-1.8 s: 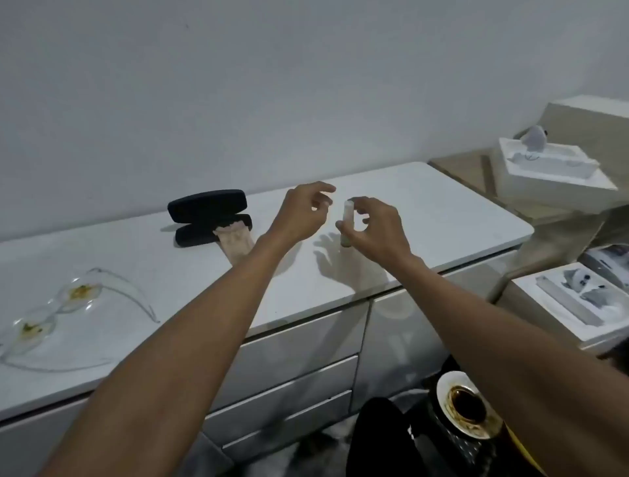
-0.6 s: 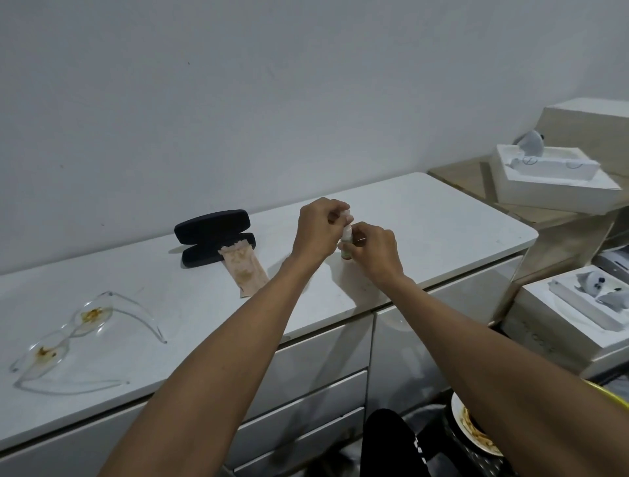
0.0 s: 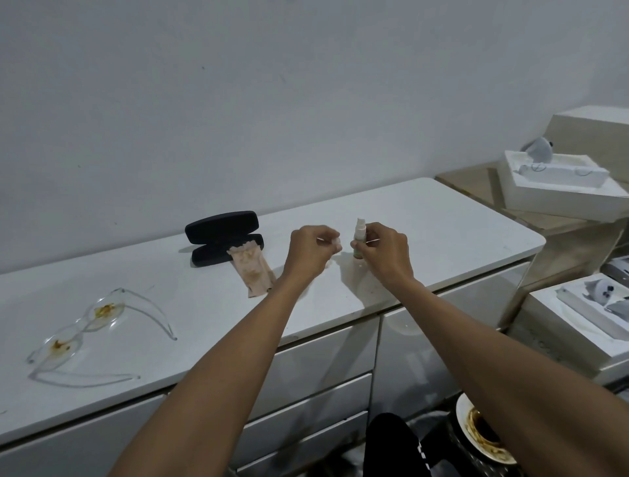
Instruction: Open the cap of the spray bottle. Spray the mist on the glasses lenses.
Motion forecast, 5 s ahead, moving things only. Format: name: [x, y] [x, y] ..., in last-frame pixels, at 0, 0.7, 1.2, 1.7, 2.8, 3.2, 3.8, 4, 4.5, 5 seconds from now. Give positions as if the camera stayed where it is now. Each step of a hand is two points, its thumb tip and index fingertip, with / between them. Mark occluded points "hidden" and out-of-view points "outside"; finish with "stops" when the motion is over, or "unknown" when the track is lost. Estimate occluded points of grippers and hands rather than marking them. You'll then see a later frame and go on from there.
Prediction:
small spray bottle with green label: [360, 239] [345, 223] [206, 232] [125, 266] [177, 260] [149, 277] [127, 275] [128, 270] [124, 274] [120, 275]
clear bottle cap: [336, 242] [336, 252] [336, 259] stops
clear-framed glasses: [83, 328] [83, 328] [83, 328] [83, 328] [74, 302] [74, 275] [81, 273] [80, 273] [79, 272] [75, 273]
left hand: [337, 249]/[337, 239] [331, 258]/[324, 236] [149, 244]/[148, 232] [14, 385]/[23, 347] [17, 332]/[15, 319] [11, 305]/[6, 298] [15, 297]/[8, 292] [13, 295]/[6, 291] [13, 297]/[4, 293] [7, 299]/outside
right hand: [355, 242]/[361, 234] [340, 226]/[346, 217] [194, 237]/[194, 199] [115, 273]/[108, 235] [169, 269]/[158, 234] [144, 287]/[128, 253] [115, 280]/[100, 249] [118, 275]/[102, 243] [116, 273]/[98, 245] [112, 274]/[96, 249]

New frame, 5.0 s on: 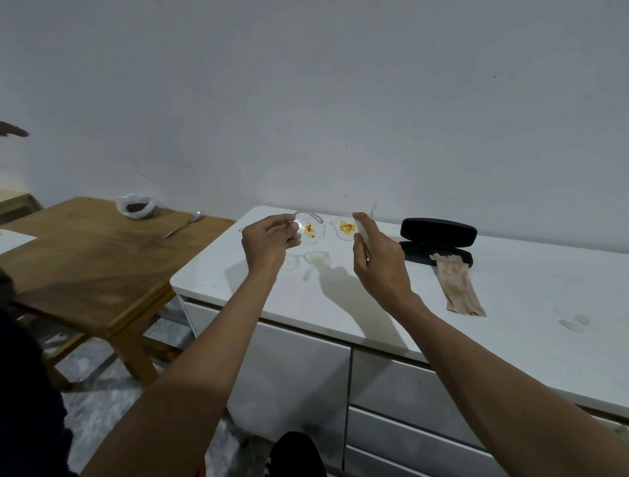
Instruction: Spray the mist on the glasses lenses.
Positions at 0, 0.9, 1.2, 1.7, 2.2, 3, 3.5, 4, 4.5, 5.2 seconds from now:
small spray bottle with green label: [364, 241] [370, 241] [366, 237] [351, 240] [333, 240] [363, 236] [384, 229] [380, 227] [380, 227] [344, 227]
clear-framed glasses: [329, 225] [332, 229] [332, 229] [330, 230] [333, 224] [329, 221] [328, 205] [337, 199] [339, 201] [347, 199]
left hand: [295, 227]/[292, 222] [298, 230]/[296, 225] [299, 232]/[297, 226] [301, 230]/[297, 225] [303, 229]/[299, 222] [296, 227]/[291, 221] [296, 211]/[291, 204] [306, 203]/[300, 197] [307, 204]/[303, 197] [314, 204]/[310, 197]
right hand: [360, 238]/[357, 214] [366, 237]/[365, 217] [361, 234]/[360, 211] [345, 237]/[342, 218] [329, 235]/[324, 210] [359, 236]/[360, 215] [373, 239]/[381, 205] [373, 225]/[376, 199] [373, 226]/[375, 201] [337, 231]/[341, 202]

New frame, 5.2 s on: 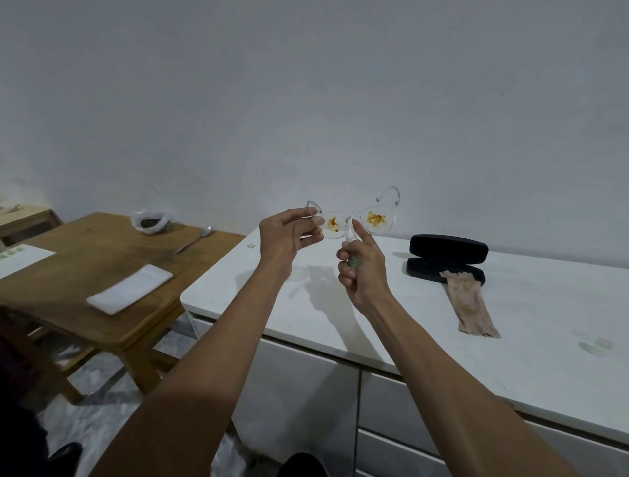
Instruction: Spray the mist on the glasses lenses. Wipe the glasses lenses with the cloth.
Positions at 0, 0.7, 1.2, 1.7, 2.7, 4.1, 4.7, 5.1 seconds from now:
small spray bottle with green label: [352, 246] [411, 251] [623, 272] outside outside stops
clear-framed glasses: [354, 218] [361, 223] [452, 242] [516, 266] [442, 258] [418, 246] [428, 232] [412, 233]
beige cleaning cloth: [470, 305] [470, 305] [470, 305] [470, 305] [467, 302] [442, 246] [441, 229] [424, 240]
left hand: [322, 223]/[317, 216] [329, 228]/[324, 223] [415, 242]/[410, 235] [473, 262]/[471, 256] [406, 258]/[403, 252] [389, 248]/[384, 242] [391, 237]/[390, 229] [376, 232]/[375, 223]
right hand: [344, 249]/[348, 221] [410, 247]/[418, 221] [604, 265]/[625, 253] outside [476, 319]/[466, 307] [451, 238]/[451, 233] [455, 218]/[457, 214] [431, 234]/[430, 231]

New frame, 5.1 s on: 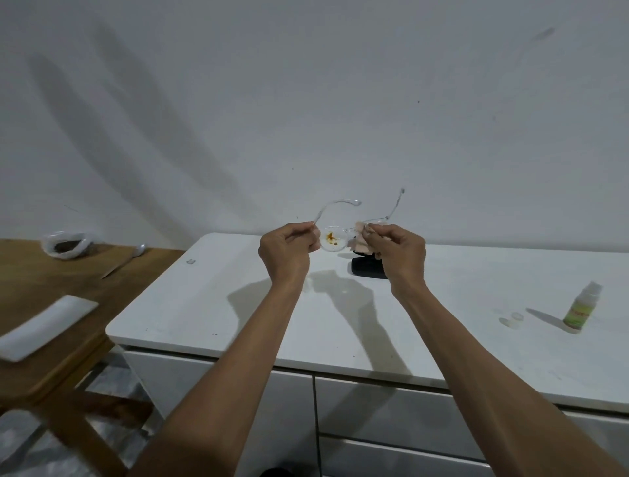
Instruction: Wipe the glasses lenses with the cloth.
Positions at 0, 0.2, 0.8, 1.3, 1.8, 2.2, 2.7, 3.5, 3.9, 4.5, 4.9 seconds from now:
clear-framed glasses: [350, 234] [343, 240] [370, 221] [349, 232] [367, 218] [357, 215] [346, 236] [339, 221] [342, 220] [333, 230] [340, 216]
beige cleaning cloth: [363, 240] [365, 254] [382, 219] [372, 247] [383, 213] [369, 215] [367, 250] [325, 251] [321, 236] [311, 249] [321, 239]
left hand: [316, 237]/[314, 228] [308, 240]/[305, 234] [336, 228]/[335, 223] [315, 231]/[314, 225] [331, 229]/[331, 225] [324, 223]/[323, 219] [309, 239]/[308, 234] [307, 236]/[307, 232] [312, 238]/[314, 233] [299, 239]/[299, 233] [310, 236]/[310, 233]
right hand: [367, 234]/[367, 231] [368, 250]/[367, 249] [379, 217]/[388, 215] [372, 240]/[377, 238] [391, 207]/[397, 207] [368, 213]/[377, 212] [368, 242]/[372, 241] [333, 239]/[327, 241] [328, 229]/[331, 224] [312, 243]/[310, 240] [334, 228]/[329, 223]

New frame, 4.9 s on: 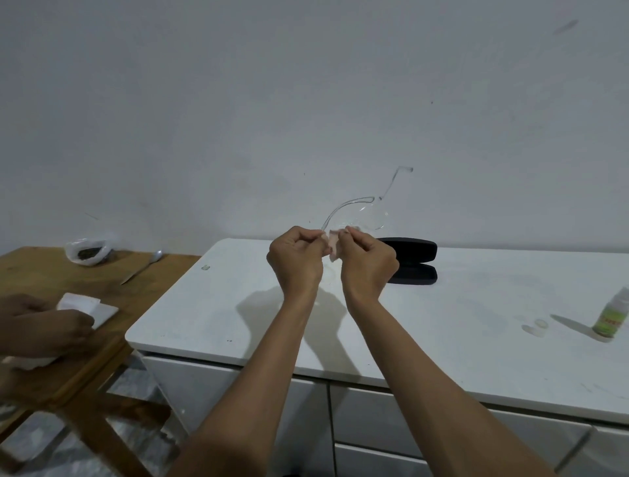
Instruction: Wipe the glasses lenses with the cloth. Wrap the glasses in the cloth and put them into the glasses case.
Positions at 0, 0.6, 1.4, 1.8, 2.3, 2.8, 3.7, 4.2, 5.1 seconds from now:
clear-framed glasses: [353, 222] [349, 215] [369, 213] [350, 221] [343, 231] [312, 229] [268, 281] [290, 283] [290, 283]
beige cleaning cloth: [333, 245] [329, 241] [343, 231] [331, 245] [327, 261] [347, 258] [356, 272] [367, 250] [437, 248]
left hand: [322, 242]/[323, 239] [316, 239]/[318, 233] [332, 235]/[332, 233] [321, 239]/[320, 235] [306, 247]/[307, 243] [277, 243]/[278, 239] [240, 296]/[245, 292] [301, 251]/[297, 238] [414, 215]/[416, 214]
right hand: [346, 234]/[342, 229] [329, 235]/[326, 228] [347, 227]/[352, 224] [332, 235]/[330, 230] [329, 251]/[328, 254] [352, 249]/[346, 254] [355, 260]/[352, 261] [371, 235]/[366, 246] [453, 218]/[463, 224]

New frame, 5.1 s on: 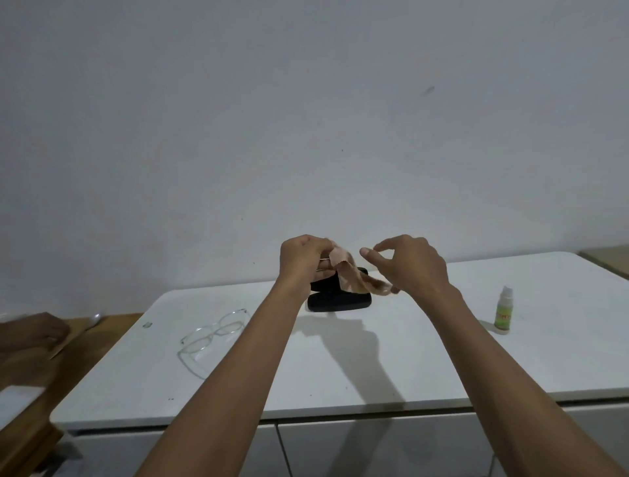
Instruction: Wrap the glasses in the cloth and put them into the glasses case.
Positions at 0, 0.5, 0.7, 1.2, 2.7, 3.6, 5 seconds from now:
beige cleaning cloth: [354, 275] [339, 286] [330, 279] [334, 291] [334, 341] [339, 355] [333, 354]
left hand: [330, 249]/[331, 248] [324, 246]/[326, 246] [318, 246]/[325, 245] [329, 269]/[330, 251] [301, 354]/[312, 354] [314, 322]/[313, 319] [210, 320]/[219, 314]
right hand: [361, 248]/[374, 251] [340, 253]/[333, 254] [337, 244]/[335, 249] [352, 242]/[348, 247] [379, 345]/[371, 347] [355, 314]/[351, 312] [280, 327]/[271, 319]

